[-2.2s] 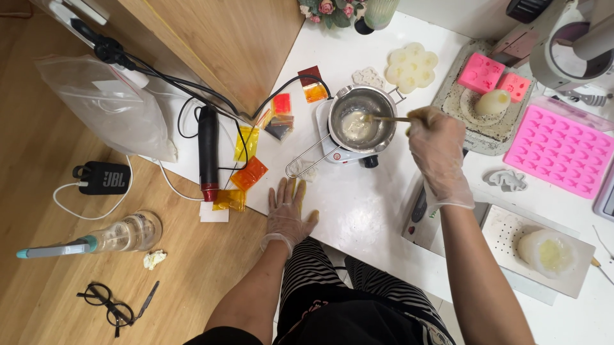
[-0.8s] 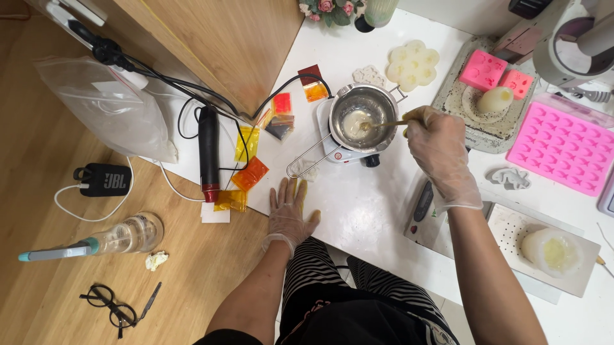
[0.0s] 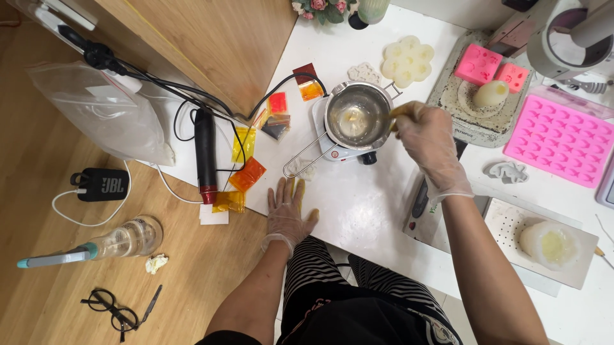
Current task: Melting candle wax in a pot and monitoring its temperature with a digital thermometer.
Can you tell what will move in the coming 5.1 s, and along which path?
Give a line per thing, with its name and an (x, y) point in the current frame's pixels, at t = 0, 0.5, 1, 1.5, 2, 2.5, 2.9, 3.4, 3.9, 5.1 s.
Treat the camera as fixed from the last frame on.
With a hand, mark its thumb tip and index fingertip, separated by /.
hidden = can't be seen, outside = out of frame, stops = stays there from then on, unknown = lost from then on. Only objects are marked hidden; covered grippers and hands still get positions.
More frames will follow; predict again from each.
right hand: (404, 122)/(391, 119) (406, 122)/(393, 118) (411, 121)/(397, 115) (414, 117)/(401, 111) (417, 119)/(404, 115) (412, 120)/(399, 118) (411, 121)/(397, 114) (416, 120)/(402, 118) (409, 122)/(395, 120) (408, 116)/(396, 117)

